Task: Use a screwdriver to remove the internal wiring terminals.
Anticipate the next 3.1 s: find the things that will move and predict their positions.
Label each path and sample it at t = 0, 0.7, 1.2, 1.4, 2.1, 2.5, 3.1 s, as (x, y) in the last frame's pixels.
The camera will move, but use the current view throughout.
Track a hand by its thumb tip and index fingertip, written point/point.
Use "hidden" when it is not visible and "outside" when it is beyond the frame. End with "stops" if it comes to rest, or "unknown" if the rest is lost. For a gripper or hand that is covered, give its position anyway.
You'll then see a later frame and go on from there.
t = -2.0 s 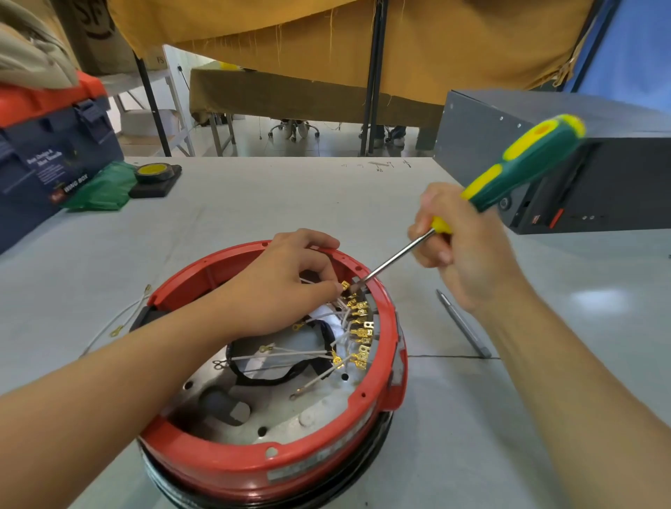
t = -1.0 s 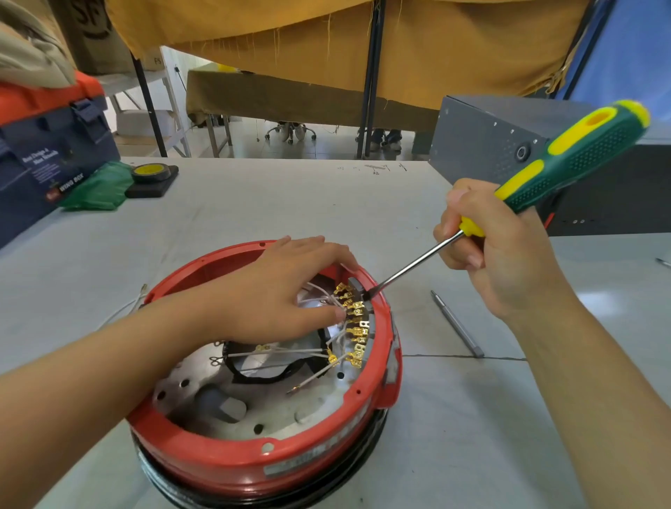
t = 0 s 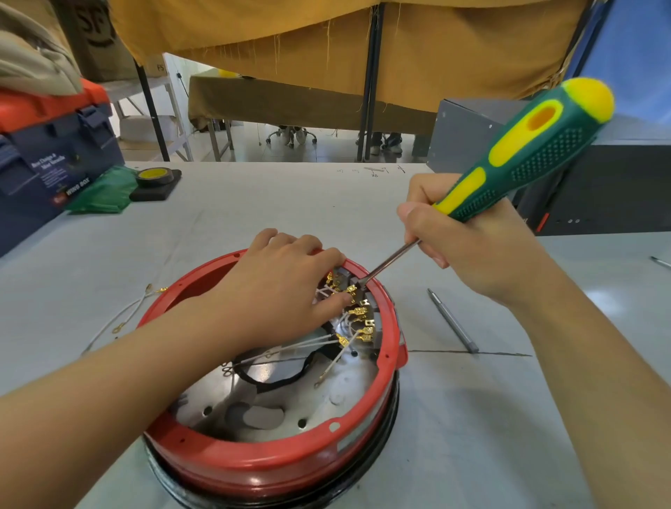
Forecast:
green and yellow screwdriver: (477, 191) (499, 206) (508, 222) (510, 228) (491, 209) (494, 202) (503, 220)
left hand: (357, 287)/(348, 251) (339, 286)/(345, 291) (345, 285)/(345, 288) (344, 284)/(344, 288) (346, 285)/(344, 291) (343, 281)/(345, 286) (340, 278)/(341, 283)
right hand: (400, 205)/(417, 234) (426, 212)/(440, 241) (437, 223)/(451, 250) (442, 226)/(453, 252) (412, 214)/(426, 246) (418, 207)/(436, 241) (437, 221)/(448, 247)

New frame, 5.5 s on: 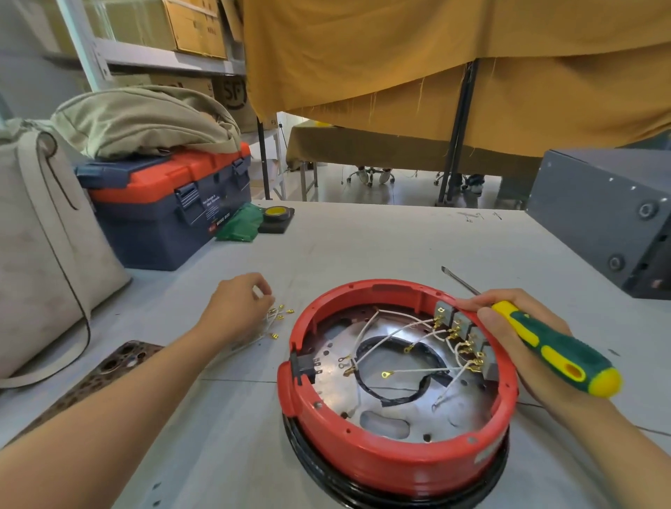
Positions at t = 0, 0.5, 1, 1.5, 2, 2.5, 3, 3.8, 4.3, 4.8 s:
green and yellow screwdriver: hidden (576, 321) (633, 287) (633, 283) (604, 315) (570, 329) (556, 297) (589, 352) (595, 338) (601, 324)
round red and black appliance base: hidden (390, 389) (384, 388) (370, 395) (375, 395) (372, 397) stops
left hand: (271, 292)/(271, 294) (417, 324)/(424, 274) (410, 325)/(396, 271) (404, 321)/(359, 282) (436, 340)/(446, 293) (431, 333)/(433, 326) stops

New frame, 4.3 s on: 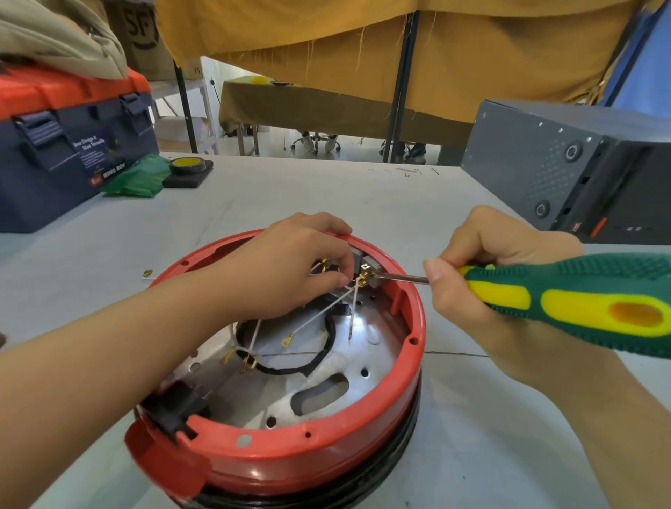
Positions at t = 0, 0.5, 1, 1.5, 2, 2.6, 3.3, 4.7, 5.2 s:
green and yellow screwdriver: (536, 265) (542, 249) (551, 239) (545, 260) (552, 241) (550, 238) (551, 251) (585, 226) (571, 235)
round red and black appliance base: (281, 364) (279, 366) (279, 367) (281, 368) (279, 368) (279, 367) (280, 368) (282, 369) (294, 380)
short white wire with brass terminals: (353, 312) (353, 312) (353, 312) (353, 312) (347, 315) (350, 314) (355, 315) (376, 334) (376, 334)
left hand: (353, 276)/(356, 281) (355, 278)/(358, 281) (357, 280)/(357, 284) (356, 279)/(358, 285) (355, 279)/(355, 285) (352, 277)/(354, 286) (354, 278)/(355, 288) (340, 263)/(355, 223) (356, 273)/(377, 234)

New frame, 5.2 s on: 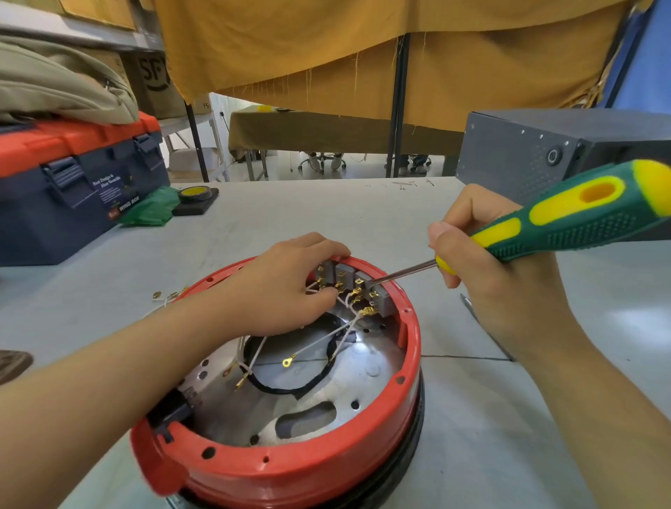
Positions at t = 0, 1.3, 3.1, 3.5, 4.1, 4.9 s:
green and yellow screwdriver: (512, 236) (513, 227) hidden hidden (443, 270) (532, 222)
round red and black appliance base: (285, 386) (284, 386) hidden hidden (292, 382) (299, 379)
short white wire with brass terminals: (345, 336) (345, 336) (168, 324) (162, 329) hidden hidden
left hand: (339, 283)/(358, 246) (358, 294)/(346, 308) (164, 290)/(163, 306) (163, 277)/(148, 301) (314, 290)/(304, 255) (362, 302)/(355, 239)

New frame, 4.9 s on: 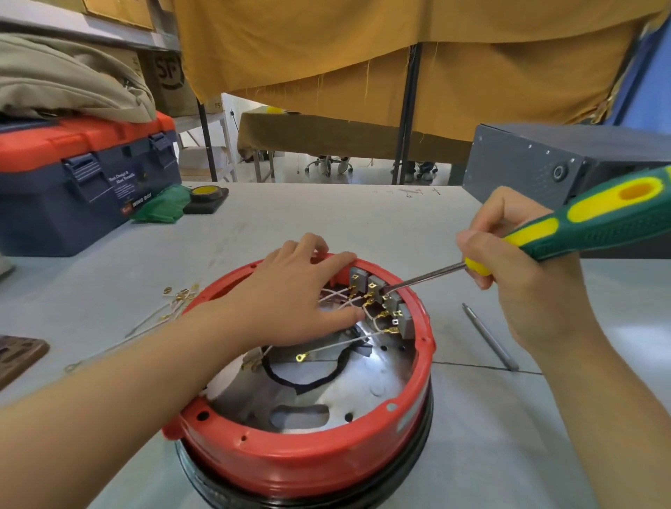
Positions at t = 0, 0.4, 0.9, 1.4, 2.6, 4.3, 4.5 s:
green and yellow screwdriver: (535, 239) (514, 255) (504, 269) (517, 248) (528, 240) hidden hidden
short white wire with brass ring terminal: (353, 301) (353, 301) (360, 300) (358, 300) (356, 300) (186, 303) (185, 301)
left hand: (368, 307)/(364, 246) (363, 301)/(367, 260) (360, 299)/(360, 300) (359, 300)/(356, 302) (356, 298)/(348, 303) (179, 300)/(179, 303) (177, 293)/(178, 297)
right hand: (462, 232)/(481, 251) (429, 254)/(459, 264) (418, 268)/(447, 273) (440, 247)/(456, 262) (452, 241)/(472, 263) unknown

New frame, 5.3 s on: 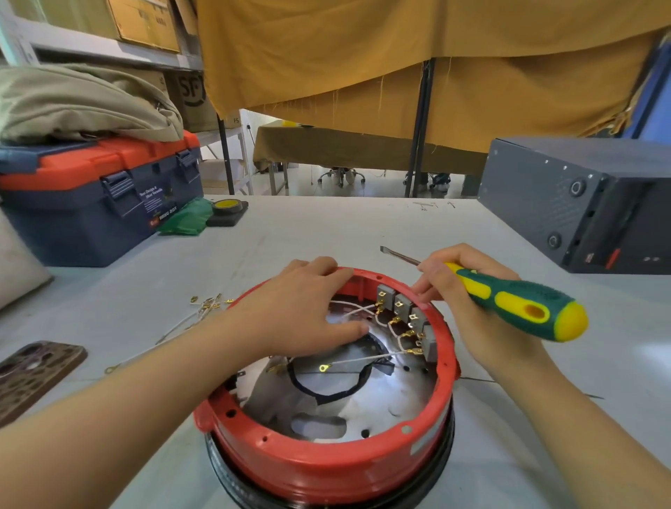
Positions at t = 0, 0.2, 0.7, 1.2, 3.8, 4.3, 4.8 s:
green and yellow screwdriver: (484, 293) (529, 266) (573, 248) (549, 270) hidden hidden hidden
round red and black appliance base: (330, 386) (335, 386) (343, 390) (339, 392) hidden hidden (345, 388)
long white wire with brass terminals: (354, 312) (354, 312) (354, 312) (395, 316) (176, 335) (178, 345) hidden
left hand: (374, 321)/(362, 264) (385, 324)/(378, 263) (396, 320)/(395, 268) (390, 317)/(394, 304) (210, 292)/(207, 293) (197, 306)/(205, 305) (357, 317)/(365, 256)
right hand: (432, 254)/(418, 271) (461, 243)/(464, 257) (502, 247)/(518, 269) (462, 268)/(488, 286) unknown

